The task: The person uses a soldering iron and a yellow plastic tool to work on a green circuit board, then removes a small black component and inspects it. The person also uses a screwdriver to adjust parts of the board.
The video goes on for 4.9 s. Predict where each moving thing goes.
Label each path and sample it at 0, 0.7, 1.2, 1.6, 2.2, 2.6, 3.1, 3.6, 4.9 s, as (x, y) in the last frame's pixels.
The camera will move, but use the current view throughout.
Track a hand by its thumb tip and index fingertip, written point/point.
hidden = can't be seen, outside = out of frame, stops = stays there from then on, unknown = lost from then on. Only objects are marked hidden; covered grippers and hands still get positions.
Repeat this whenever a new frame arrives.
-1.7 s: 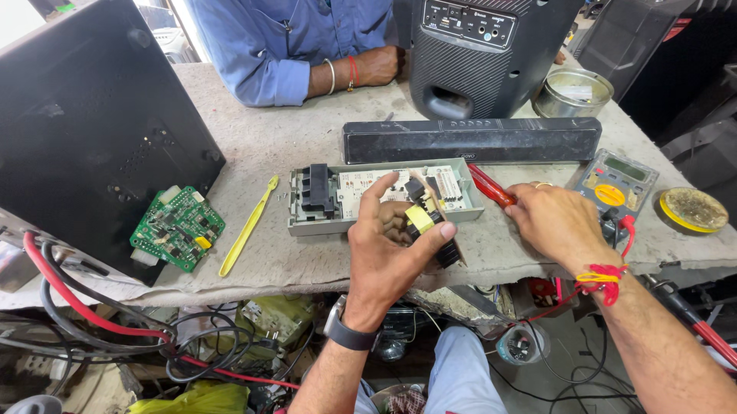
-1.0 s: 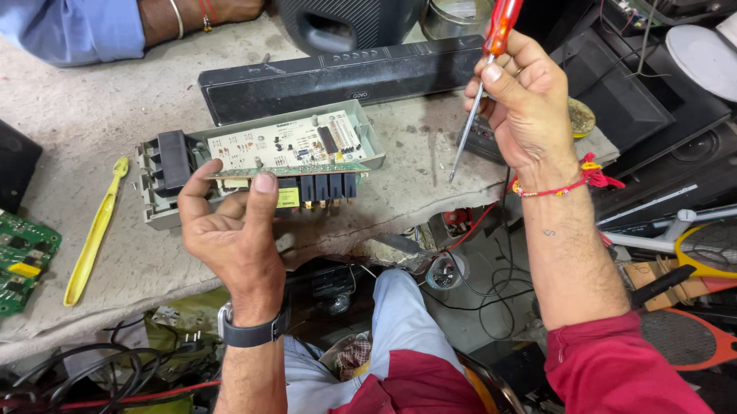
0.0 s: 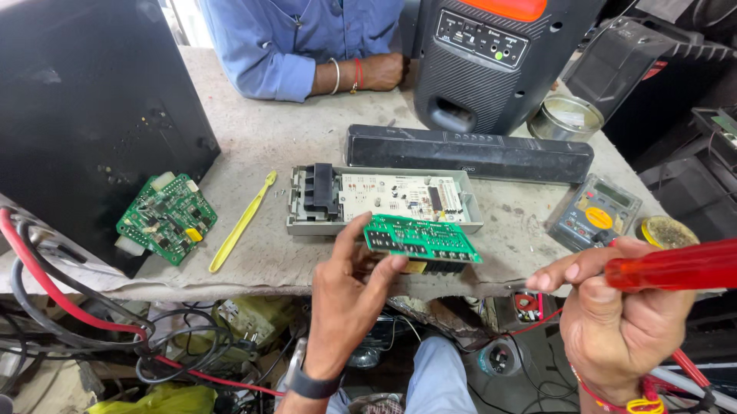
green circuit board with black relays: (421, 239) (419, 254) (419, 254) (419, 254) (419, 254) (419, 254) (424, 256) (423, 255) (437, 230)
red-handled screwdriver: (645, 273) (422, 316) (545, 317) (494, 366) (477, 382) (454, 362) (512, 389) (495, 386) (565, 339)
left hand: (399, 257)/(366, 214) (425, 349)/(390, 300) (321, 396)/(309, 395) outside/(421, 411) (448, 409)/(443, 391) (457, 400)/(453, 368) (395, 313)/(384, 241) (417, 294)/(389, 233) (456, 264)/(397, 191)
right hand: (587, 280)/(617, 247) (465, 357)/(459, 317) (569, 342)/(558, 331) (505, 360)/(507, 343) (469, 412)/(461, 403) (484, 407)/(467, 342) outside/(524, 401) outside/(525, 401) (589, 393)/(586, 340)

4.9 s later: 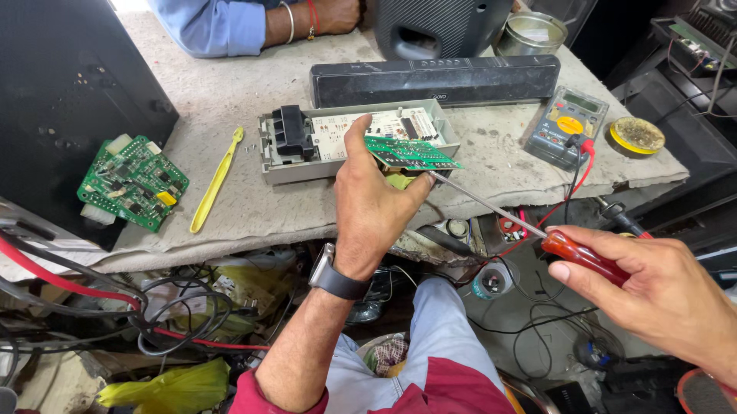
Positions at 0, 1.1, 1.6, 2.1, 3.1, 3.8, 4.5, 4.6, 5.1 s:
green circuit board with black relays: (410, 154) (410, 158) (410, 164) (407, 168) (401, 179) (398, 180) (389, 187) stops
red-handled screwdriver: (536, 231) (525, 244) (529, 236) (524, 245) (514, 254) (521, 247) (522, 153) (509, 141) (512, 135)
small black and yellow transformer: (400, 181) (400, 186) (402, 193) (397, 199) hidden hidden hidden hidden hidden
left hand: (429, 177)/(364, 115) (430, 175)/(368, 118) (430, 184)/(373, 128) (425, 190)/(366, 129) (420, 203)/(348, 137) (417, 206)/(352, 139) (396, 220)/(349, 140) (394, 220)/(346, 141) (402, 214)/(338, 133)
right hand: (559, 271)/(554, 229) (544, 288)/(548, 245) (553, 280)/(550, 228) (550, 289)/(552, 243) (524, 294)/(532, 255) (541, 290)/(541, 244) (532, 188)/(539, 174) (517, 171)/(521, 156) (617, 248)/(594, 250)

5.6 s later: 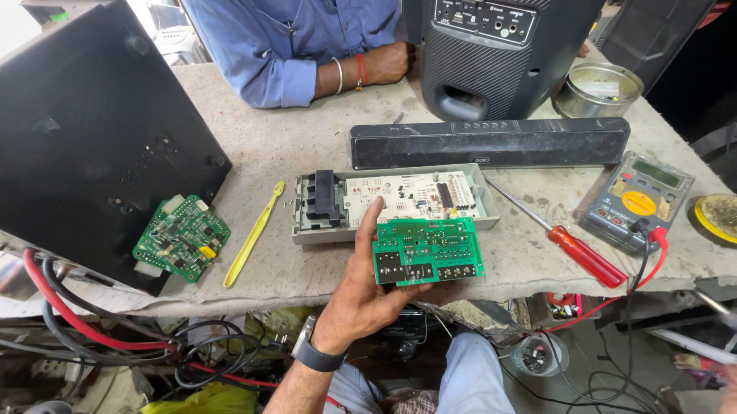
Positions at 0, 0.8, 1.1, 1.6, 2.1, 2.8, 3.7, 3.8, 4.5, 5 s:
red and black soldering iron: (720, 310) (561, 175) (515, 191) (507, 192) (488, 189) (482, 188) (502, 182) (515, 178) (549, 282) (537, 279)
left hand: (428, 286)/(374, 196) (434, 287)/(383, 205) (432, 288)/(385, 205) (430, 288)/(381, 203) (424, 289)/(376, 201) (427, 289)/(376, 199) (422, 284)/(391, 207) stops
right hand: outside/(723, 333) (594, 135)/(578, 162) (526, 152)/(520, 171) (520, 156)/(514, 174) (486, 155)/(497, 171) (478, 157)/(492, 172) (503, 146)/(506, 169) (528, 141)/(525, 163) (566, 303)/(579, 280) (551, 302)/(563, 279)

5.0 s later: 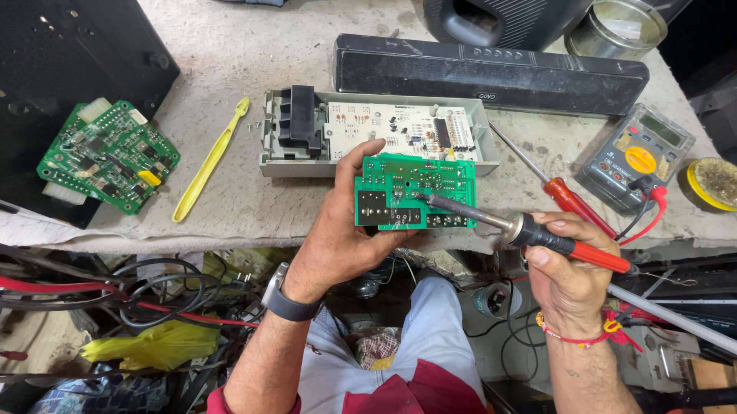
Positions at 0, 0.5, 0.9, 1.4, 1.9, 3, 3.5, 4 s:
red and black soldering iron: (530, 232) (525, 234) (524, 238) (522, 240) (524, 235) (511, 240) stops
left hand: (418, 228)/(379, 140) (418, 226)/(380, 137) (420, 228)/(378, 137) (419, 230)/(377, 135) (415, 237)/(372, 139) (414, 232)/(349, 116) (380, 234)/(350, 131) (375, 231)/(357, 131)
right hand: (534, 256)/(552, 233) (528, 258)/(550, 237) (525, 260)/(549, 239) (524, 263)/(545, 243) (532, 260)/(549, 238) (515, 263)/(536, 244) stops

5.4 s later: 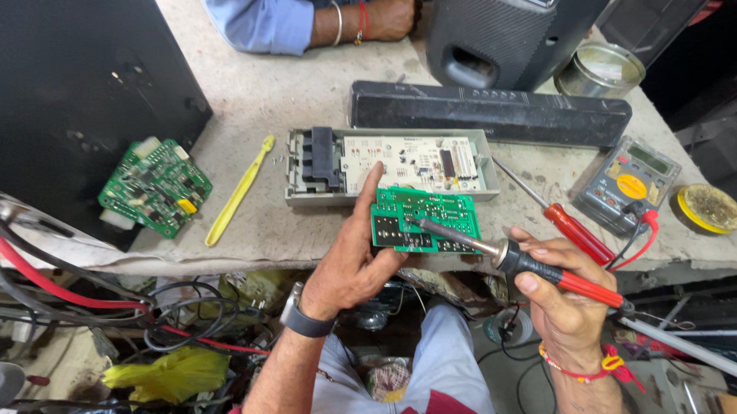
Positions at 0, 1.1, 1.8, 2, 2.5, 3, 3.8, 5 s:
green circuit board with black relays: (425, 221) (432, 214) (434, 215) (434, 216) (434, 213) (434, 216) (440, 214) (409, 229)
red and black soldering iron: (515, 261) (534, 255) (538, 257) (534, 256) (539, 253) (545, 258) (567, 257) hidden
small black and yellow transformer: hidden hidden hidden hidden hidden hidden (390, 239) (320, 237)
left hand: (400, 250)/(373, 162) (403, 234)/(393, 177) (409, 236)/(393, 176) (419, 252)/(393, 174) (424, 241)/(403, 173) (425, 245)/(403, 176) (408, 249)/(401, 175) (326, 260)/(294, 185)
right hand: (523, 278)/(534, 260) (523, 272)/(536, 250) (523, 275)/(537, 253) (518, 276)/(533, 252) (522, 275)/(536, 251) (524, 276)/(539, 257) (551, 280)/(558, 258) (695, 327)/(686, 320)

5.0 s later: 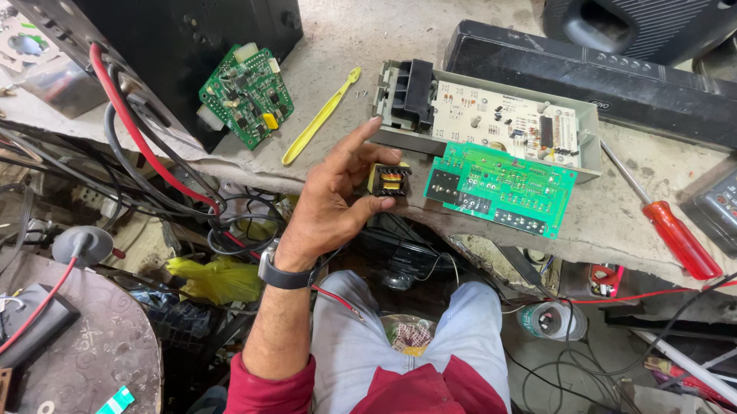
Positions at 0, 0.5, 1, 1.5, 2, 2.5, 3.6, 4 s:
red and black soldering iron: hidden hidden outside outside (689, 331) stops
small black and yellow transformer: (389, 181) (383, 184) (371, 188) (341, 207) (513, 359) (548, 375) (561, 378) (554, 372)
left hand: (389, 205)/(377, 120) (384, 211)/(366, 121) (373, 212)/(356, 129) (377, 222)/(357, 148) (503, 386)/(514, 301) (534, 394)/(552, 324) (551, 397)/(557, 307) (549, 396)/(550, 308)
right hand: outside outside outside outside outside outside/(601, 382) (564, 412)/(597, 381) (566, 406)/(585, 367)

